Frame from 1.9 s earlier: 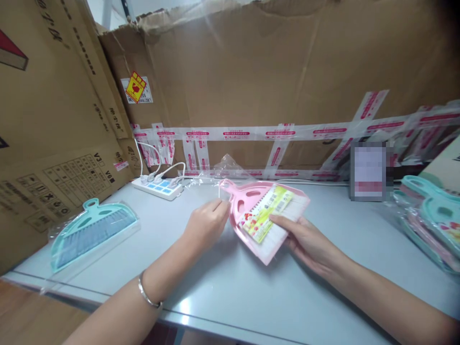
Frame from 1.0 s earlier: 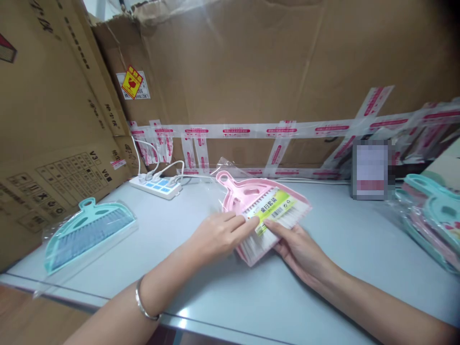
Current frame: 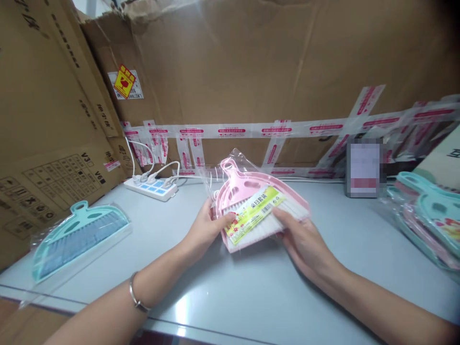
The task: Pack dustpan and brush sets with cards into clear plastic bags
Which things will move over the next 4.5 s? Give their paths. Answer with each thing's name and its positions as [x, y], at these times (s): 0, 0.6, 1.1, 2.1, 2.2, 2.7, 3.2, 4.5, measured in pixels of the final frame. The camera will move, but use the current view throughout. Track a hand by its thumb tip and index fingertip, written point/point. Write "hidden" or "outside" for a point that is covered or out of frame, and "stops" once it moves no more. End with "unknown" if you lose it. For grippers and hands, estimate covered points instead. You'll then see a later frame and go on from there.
pink dustpan: [255, 201] [260, 220] [255, 213] [245, 205] [244, 204] [240, 193] [240, 198] [256, 211]
pink brush with white bristles: [248, 197] [259, 212] [252, 207] [243, 199] [243, 198] [237, 187] [238, 193] [253, 206]
yellow-green label card: [253, 214] [255, 229] [251, 219] [241, 208] [241, 207] [233, 195] [227, 198] [246, 213]
clear plastic bag: [248, 192] [256, 210] [253, 209] [246, 201] [246, 201] [241, 193] [242, 198] [258, 213]
left hand: [241, 214]/[229, 199] [242, 224]/[235, 211] [236, 217]/[231, 207] [229, 225]/[232, 205] [229, 224]/[231, 205] [230, 215]/[227, 215] [231, 217]/[230, 216] [240, 243]/[239, 251]
right hand: [272, 206]/[270, 200] [267, 212]/[262, 205] [270, 224]/[260, 205] [274, 210]/[267, 207] [274, 208]/[268, 208] [268, 211]/[265, 210] [270, 206]/[272, 218] [263, 260]/[255, 249]

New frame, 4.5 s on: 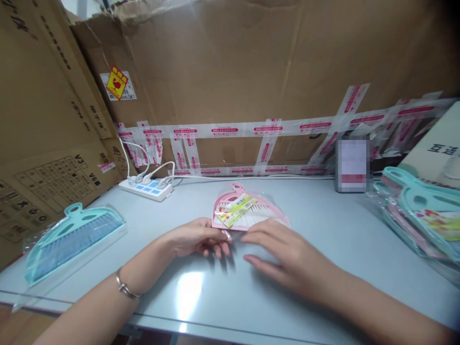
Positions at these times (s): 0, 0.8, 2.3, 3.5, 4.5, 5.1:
pink dustpan: [247, 208] [248, 215] [241, 224] [247, 231] [245, 221] [233, 222]
pink brush with white bristles: [244, 203] [246, 210] [241, 219] [246, 226] [242, 215] [230, 215]
yellow-green label card: [236, 210] [240, 220] [233, 221] [239, 234] [236, 222] [224, 234]
clear plastic bag: [248, 210] [250, 219] [235, 250] [239, 308] [244, 256] [235, 261]
left hand: [232, 239]/[231, 247] [217, 249]/[214, 265] [225, 241]/[223, 247] [226, 240]/[218, 245] [227, 237]/[215, 222] [224, 222]/[221, 210]
right hand: [252, 254]/[245, 245] [261, 247]/[265, 253] [260, 256]/[286, 260] [265, 252]/[286, 251] [270, 242]/[273, 222] [263, 237]/[263, 217]

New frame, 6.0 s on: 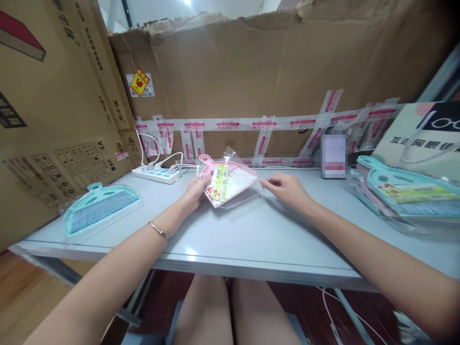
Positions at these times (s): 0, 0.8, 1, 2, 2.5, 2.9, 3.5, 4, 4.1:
pink dustpan: [226, 178] [236, 182] [240, 185] [243, 188] [236, 188] [260, 204] [268, 204] [260, 205] [257, 208]
pink brush with white bristles: [223, 175] [230, 180] [234, 183] [238, 183] [236, 186] [258, 202] [269, 197] [258, 196] [256, 199]
yellow-green label card: [218, 184] [240, 185] [241, 188] [244, 192] [288, 172] [289, 176] stops
clear plastic bag: [236, 180] [236, 174] [218, 171] [199, 169] [199, 169] [199, 169] [123, 142] hidden hidden
left hand: [214, 177]/[215, 174] [219, 170]/[216, 185] [199, 163]/[198, 177] [235, 191]/[232, 185] [233, 188]/[225, 177] [227, 179]/[230, 177] [115, 155]/[116, 150] [233, 191]/[240, 169] [237, 190]/[243, 181]
right hand: [263, 181]/[267, 189] [259, 183]/[257, 179] [261, 185]/[259, 180] [246, 190]/[248, 178] [270, 170]/[277, 162] [247, 192]/[251, 192] [258, 189]/[261, 187] [247, 190]/[246, 185] [243, 194]/[241, 192]

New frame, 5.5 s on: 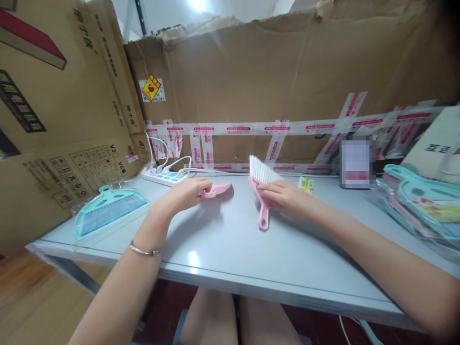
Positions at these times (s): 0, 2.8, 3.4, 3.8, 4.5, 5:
pink dustpan: [213, 190] [220, 188] stops
teal dustpan: [429, 198] [391, 153] [247, 179] [245, 181] [253, 183] [268, 178]
teal brush with blue bristles: [429, 198] [390, 150] [246, 176] [244, 177] [252, 179] [266, 175]
yellow-green label card: [440, 213] hidden [263, 184] [262, 186] [268, 187] [282, 181]
clear plastic bag: [433, 206] [398, 158] [250, 176] [250, 177] [256, 179] [153, 152]
left hand: [199, 194]/[204, 198] [224, 206]/[224, 187] [235, 180]/[240, 182] [226, 170]/[230, 176] [230, 174]/[229, 182] [135, 160]/[137, 157]
right hand: [271, 200]/[263, 203] [375, 154]/[386, 148] [262, 191]/[258, 181] [270, 183]/[270, 181] [270, 188]/[270, 179] [283, 183]/[286, 176]

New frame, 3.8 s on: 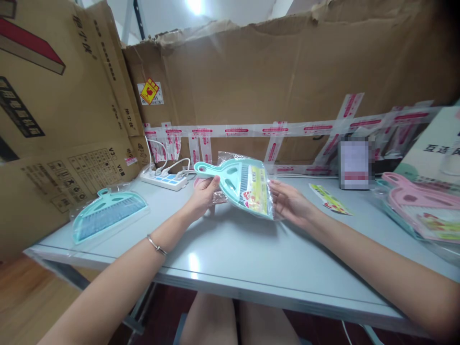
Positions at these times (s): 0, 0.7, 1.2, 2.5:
teal dustpan: [241, 184] [249, 186] [264, 181] [256, 198]
teal brush with blue bristles: [240, 180] [248, 182] [262, 178] [254, 193]
yellow-green label card: [257, 190] [264, 191] [278, 183] [314, 195]
clear plastic bag: [246, 180] [252, 182] [150, 156] [161, 191]
left hand: [222, 173]/[227, 178] [226, 177]/[226, 184] [133, 163]/[134, 161] [241, 196]/[240, 181]
right hand: [267, 185]/[268, 183] [267, 190]/[267, 182] [280, 185]/[283, 177] [246, 198]/[242, 189]

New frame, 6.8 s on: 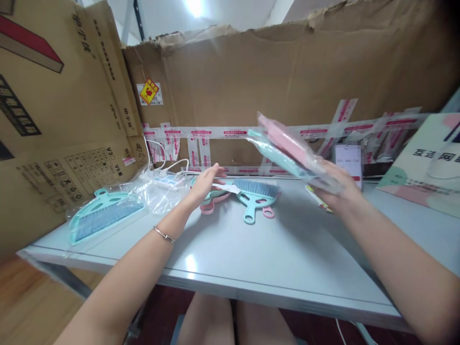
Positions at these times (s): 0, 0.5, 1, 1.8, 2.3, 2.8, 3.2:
bagged pink and teal dustpan sets: [291, 153] [246, 190] [232, 172] [236, 177] [232, 176] [243, 177] [252, 176]
left hand: [219, 162]/[226, 171] [219, 173]/[222, 171] unknown
right hand: [309, 159]/[314, 161] [274, 168]/[269, 176] [271, 178]/[283, 178] [257, 184]/[260, 187] [264, 180]/[260, 185] [253, 189]/[256, 183] [259, 185]/[261, 177]

